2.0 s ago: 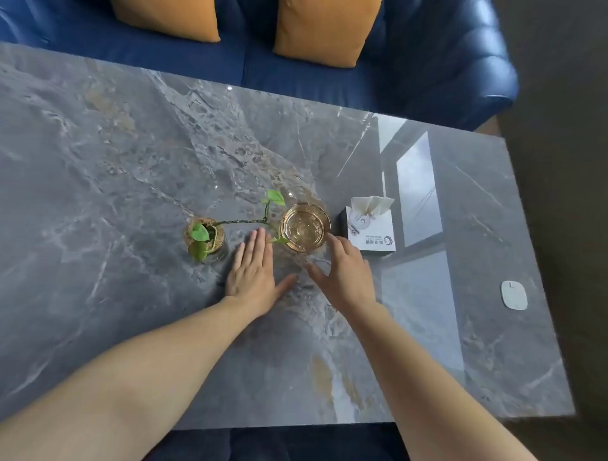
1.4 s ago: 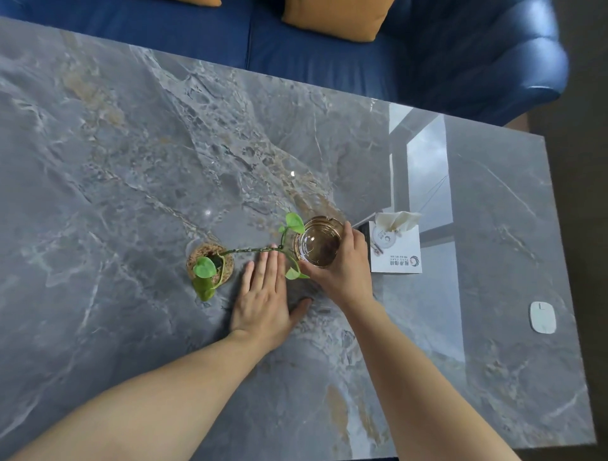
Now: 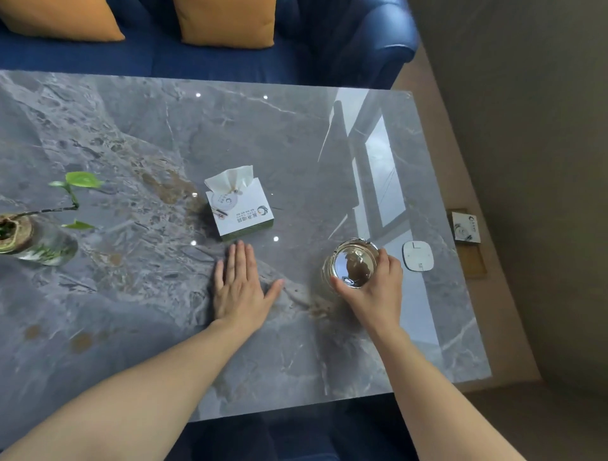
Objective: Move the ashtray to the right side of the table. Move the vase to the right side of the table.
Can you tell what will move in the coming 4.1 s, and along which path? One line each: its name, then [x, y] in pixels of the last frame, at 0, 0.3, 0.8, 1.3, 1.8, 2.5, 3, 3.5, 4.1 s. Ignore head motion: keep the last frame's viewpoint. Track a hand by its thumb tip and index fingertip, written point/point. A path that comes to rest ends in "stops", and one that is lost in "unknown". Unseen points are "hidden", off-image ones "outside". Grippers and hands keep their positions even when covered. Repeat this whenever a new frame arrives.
amber glass ashtray: [354, 264] [354, 242] stops
glass vase with green plant: [33, 240] [33, 240] [33, 240] [33, 240] [33, 240] [33, 240] [33, 240] [14, 238] [12, 244]
left hand: [279, 278]/[245, 248] [278, 279]/[244, 247] [279, 279]/[244, 247] [280, 276]/[245, 245] [218, 290]/[213, 258] [7, 321]/[26, 306] outside outside outside
right hand: [333, 278]/[379, 250] [333, 254]/[379, 229] [334, 246]/[380, 224] [327, 267]/[367, 234] [240, 292]/[264, 255] [78, 308]/[120, 281] [3, 275]/[68, 241] outside/[15, 226] outside/[28, 233]

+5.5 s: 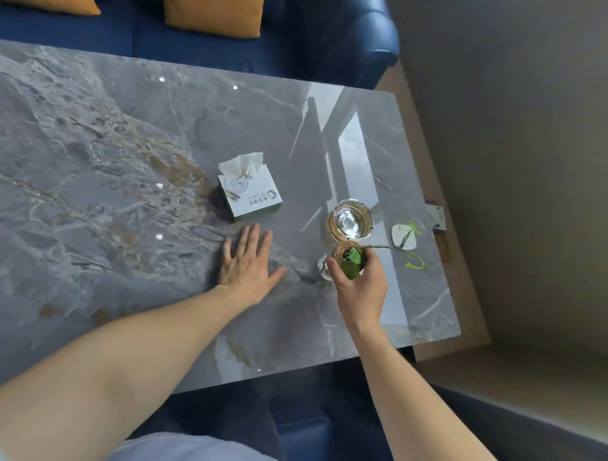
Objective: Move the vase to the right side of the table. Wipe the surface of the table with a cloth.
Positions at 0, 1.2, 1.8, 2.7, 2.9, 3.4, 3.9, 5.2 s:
glass vase with green plant: [343, 260] [368, 255] stops
left hand: [284, 265]/[267, 229] [291, 264]/[272, 228] [213, 268]/[212, 242] outside outside outside outside outside
right hand: [330, 257]/[351, 254] [357, 260]/[389, 249] [249, 281]/[284, 255] [32, 241]/[75, 199] outside/[35, 182] outside outside outside

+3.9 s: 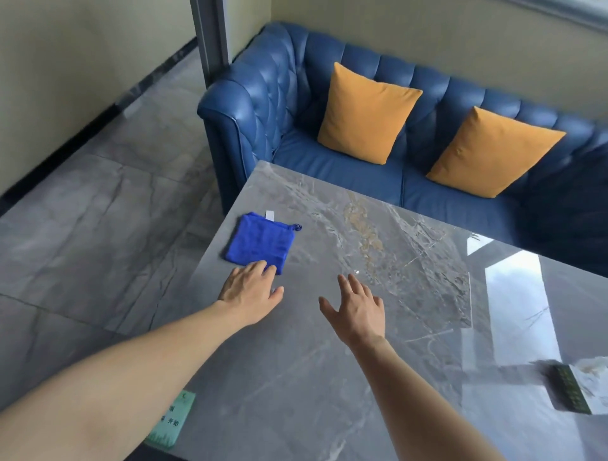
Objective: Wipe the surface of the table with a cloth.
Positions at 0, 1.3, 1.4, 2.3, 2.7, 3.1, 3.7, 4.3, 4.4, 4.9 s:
blue cloth: [261, 242] [259, 248] [258, 248] [377, 335] [419, 419] [422, 405] [414, 383] [419, 363] [422, 368] [440, 458]
left hand: [282, 286]/[270, 274] [250, 225]/[248, 227] [249, 226]/[248, 228] [358, 310]/[355, 315] [396, 388]/[392, 387] [407, 367]/[405, 362] [366, 357]/[367, 328] [368, 358]/[366, 326] [372, 362]/[367, 326] [376, 365]/[368, 326]
right hand: [321, 296]/[342, 272] [286, 241]/[283, 244] [287, 241]/[284, 244] [407, 340]/[401, 331] [448, 421]/[440, 416] [448, 395]/[442, 390] [386, 373]/[399, 351] [388, 354]/[402, 330] [391, 360]/[405, 336] [406, 442]/[423, 413]

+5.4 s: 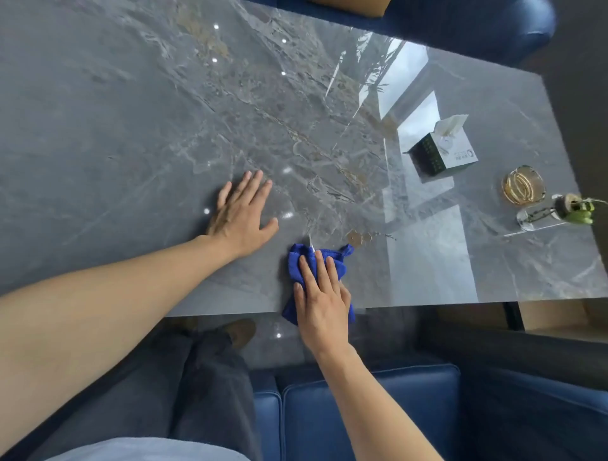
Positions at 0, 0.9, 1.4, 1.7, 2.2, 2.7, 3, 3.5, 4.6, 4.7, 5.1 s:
blue cloth: [318, 283] [347, 162] [356, 202] [361, 242] [369, 296] [410, 186] [389, 158] [399, 187] [400, 298] [393, 295] [297, 195]
left hand: [274, 219]/[265, 180] [301, 224]/[289, 188] [302, 224]/[290, 188] [302, 224]/[289, 188] [336, 223]/[325, 190] [343, 228]/[328, 194] [342, 229]/[330, 194] [342, 229]/[330, 194] [340, 235]/[333, 200] [341, 238]/[331, 213] [285, 170]/[304, 182]
right hand: [299, 283]/[304, 260] [319, 161]/[328, 142] [327, 199]/[339, 177] [335, 238]/[347, 214] [356, 299]/[354, 278] [400, 184]/[399, 168] [370, 154]/[372, 141] [365, 192]/[378, 167] [390, 297]/[383, 280] [383, 288]/[375, 275] [289, 193]/[291, 176]

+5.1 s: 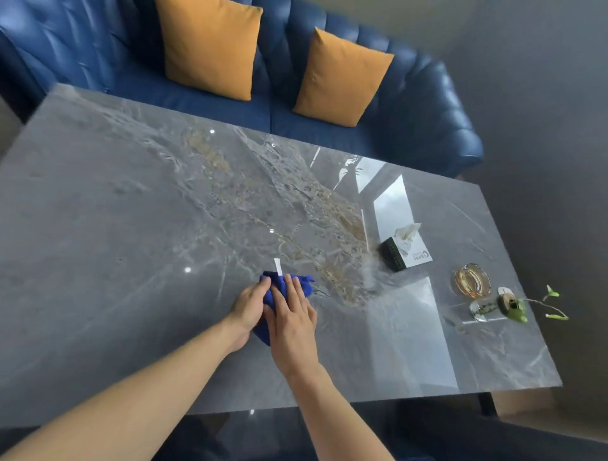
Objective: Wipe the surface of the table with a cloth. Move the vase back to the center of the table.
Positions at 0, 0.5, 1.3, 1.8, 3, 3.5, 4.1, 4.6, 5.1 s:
blue cloth: [278, 304] [177, 259] [74, 203] [79, 199] [68, 193] stops
left hand: [269, 279]/[285, 289] [153, 228]/[167, 237] [23, 165]/[30, 183] [32, 177]/[25, 156] [104, 216]/[96, 214] [195, 226]/[185, 228] [313, 259]/[303, 259] [384, 276]/[371, 272] [441, 308]/[428, 299]
right hand: [272, 302]/[274, 282] [203, 240]/[213, 240] [92, 177]/[93, 189] [84, 185]/[101, 168] [150, 220]/[159, 218] [237, 242]/[242, 244] [346, 274]/[348, 273] [413, 291]/[412, 287] [487, 331]/[487, 332]

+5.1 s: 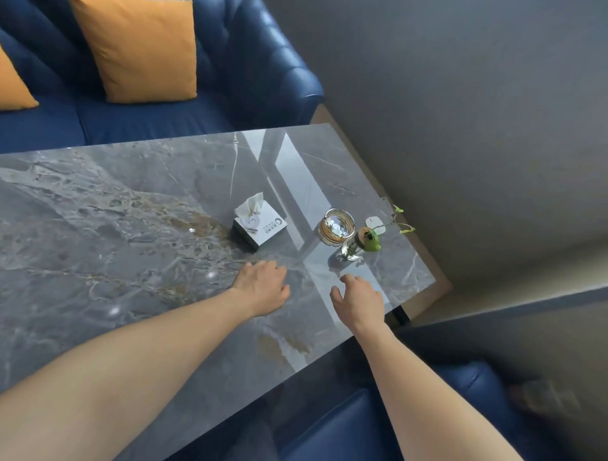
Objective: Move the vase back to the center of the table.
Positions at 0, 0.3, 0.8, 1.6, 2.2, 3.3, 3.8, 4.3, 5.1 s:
glass vase with green plant: [358, 244] [358, 244] [361, 243] [359, 243] [341, 245] [63, 269] outside outside outside
left hand: [286, 283]/[276, 277] [311, 277]/[299, 273] [321, 281]/[298, 257] [319, 285]/[296, 258] [301, 269]/[285, 258] outside outside outside outside
right hand: [336, 284]/[342, 282] [365, 269]/[370, 270] [362, 240]/[377, 235] [358, 242]/[373, 232] [338, 246]/[352, 234] [28, 277]/[70, 250] outside outside outside/[36, 259]

